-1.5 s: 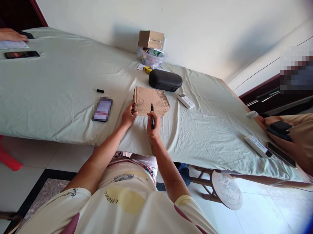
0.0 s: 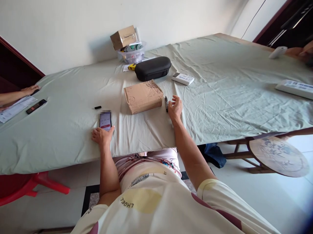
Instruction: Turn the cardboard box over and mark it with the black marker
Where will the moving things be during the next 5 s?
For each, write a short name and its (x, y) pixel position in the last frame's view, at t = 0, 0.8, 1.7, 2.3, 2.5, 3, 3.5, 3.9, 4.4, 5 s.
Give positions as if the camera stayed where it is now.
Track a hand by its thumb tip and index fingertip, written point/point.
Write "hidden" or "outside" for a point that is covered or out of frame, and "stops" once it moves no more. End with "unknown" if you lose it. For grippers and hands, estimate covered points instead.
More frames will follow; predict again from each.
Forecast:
smartphone with lit screen: (105, 121) (119, 116) (134, 117) (107, 120) (107, 124) (106, 126) stops
left hand: (112, 126)/(100, 129) (128, 125)/(113, 122) (143, 126)/(126, 121) (115, 128)/(102, 124) (113, 130)/(102, 127) (125, 116)/(117, 110) (133, 112)/(130, 106) (132, 113)/(131, 108) (133, 109)/(130, 107) (135, 109)/(125, 104)
right hand: (170, 102)/(172, 96) (166, 103)/(165, 100) (140, 134)/(136, 131) (145, 121)/(144, 119) (155, 106)/(154, 104) (162, 99)/(162, 97) (159, 105)/(160, 100) (160, 105)/(163, 102) (161, 102)/(162, 100) (157, 105)/(163, 93)

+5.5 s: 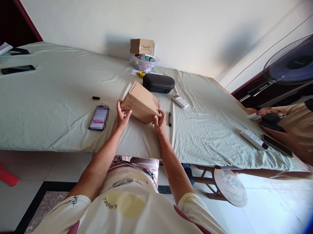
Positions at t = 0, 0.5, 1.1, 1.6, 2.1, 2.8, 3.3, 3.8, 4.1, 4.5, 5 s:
brown cardboard box with drawn patterns: (141, 103) (139, 98) (146, 98) (147, 99) (147, 99) (150, 101) (150, 103) (151, 104) (153, 107) (158, 112) (152, 101)
left hand: (132, 109)/(119, 99) (138, 113)/(134, 107) (133, 113)/(132, 108) (134, 114)/(130, 106) (143, 121)/(128, 105) (143, 120)/(129, 104) (140, 120)/(131, 104) (140, 120)/(132, 104) (140, 122)/(135, 105) (143, 125)/(138, 107) (142, 124)/(132, 104)
right hand: (154, 115)/(157, 110) (150, 115)/(151, 111) (145, 118)/(145, 118) (145, 117)/(144, 119) (143, 118)/(142, 120) (141, 119)/(141, 124) (158, 116)/(153, 120) (167, 113)/(154, 112) (173, 112)/(163, 108) (179, 113)/(168, 106) (164, 112)/(160, 115)

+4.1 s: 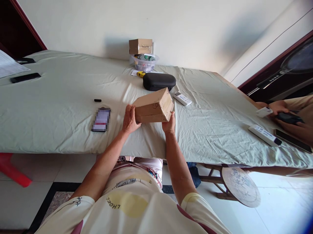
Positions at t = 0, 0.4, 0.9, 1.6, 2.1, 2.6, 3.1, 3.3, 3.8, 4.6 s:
brown cardboard box with drawn patterns: (154, 106) (159, 112) (152, 101) (146, 99) (147, 99) (147, 99) (144, 105) stops
left hand: (142, 122)/(135, 105) (145, 125)/(138, 107) (144, 124)/(133, 105) (136, 113)/(132, 105) (142, 118)/(133, 104) (141, 116)/(134, 104) (133, 112)/(133, 107) (132, 111)/(132, 108) (131, 113)/(131, 110) (141, 118)/(132, 115)
right hand: (174, 110)/(164, 107) (180, 111)/(169, 105) (165, 111)/(161, 114) (159, 112)/(156, 112) (149, 116)/(156, 109) (153, 115)/(156, 109) (156, 114)/(155, 110) (153, 115)/(154, 111) (151, 120)/(151, 120) (146, 118)/(152, 119)

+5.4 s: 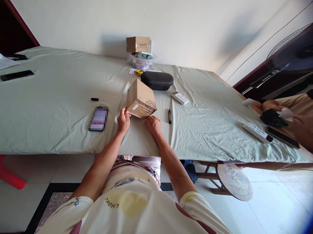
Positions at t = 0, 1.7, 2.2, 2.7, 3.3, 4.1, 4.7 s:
brown cardboard box with drawn patterns: (141, 99) (146, 103) (141, 101) (143, 103) (148, 104) (144, 107) (142, 105)
left hand: (126, 110)/(127, 107) (140, 112)/(139, 111) (128, 111)/(124, 110) (139, 118)/(136, 108) (143, 118)/(141, 113) (130, 113)/(131, 109) (129, 118)/(126, 115)
right hand: (146, 119)/(145, 120) (157, 112)/(153, 110) (150, 113)/(149, 111) (142, 119)/(139, 115) (145, 116)/(143, 113) (163, 111)/(163, 109) (154, 118)/(155, 118)

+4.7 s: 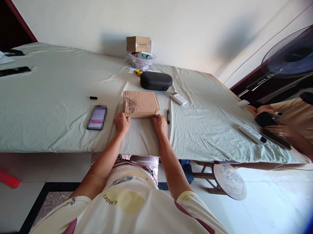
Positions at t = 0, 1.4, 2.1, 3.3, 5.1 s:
brown cardboard box with drawn patterns: (141, 105) (138, 104) (132, 104) (137, 100) (139, 103)
left hand: (128, 117)/(125, 114) (124, 110)/(115, 105) (131, 112)/(115, 106) (140, 118)/(126, 104) (122, 109)/(133, 106)
right hand: (153, 118)/(154, 118) (151, 114)/(154, 118) (141, 117)/(145, 112) (136, 121)/(138, 117) (142, 119)/(155, 104)

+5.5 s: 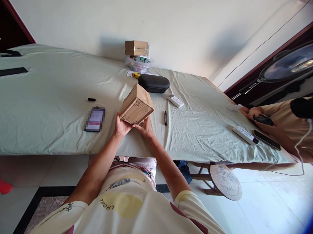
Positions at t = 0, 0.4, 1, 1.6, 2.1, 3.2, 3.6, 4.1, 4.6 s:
brown cardboard box with drawn patterns: (136, 105) (137, 105) (139, 108) (145, 115) (143, 105) (139, 107) (142, 103) (140, 105) (139, 105)
left hand: (119, 110)/(132, 108) (120, 110)/(132, 109) (122, 110)/(133, 111) (123, 111)/(136, 114) (123, 110)/(132, 110) (129, 113)/(122, 106) (130, 114)/(124, 108) (133, 116)/(123, 113) (134, 117)/(124, 115)
right hand: (132, 126)/(142, 110) (135, 125)/(145, 108) (156, 120)/(154, 108) (168, 114)/(166, 110) (164, 112)/(162, 115) (150, 116)/(154, 109) (156, 114)/(158, 111) (146, 116)/(157, 112) (143, 116)/(157, 110)

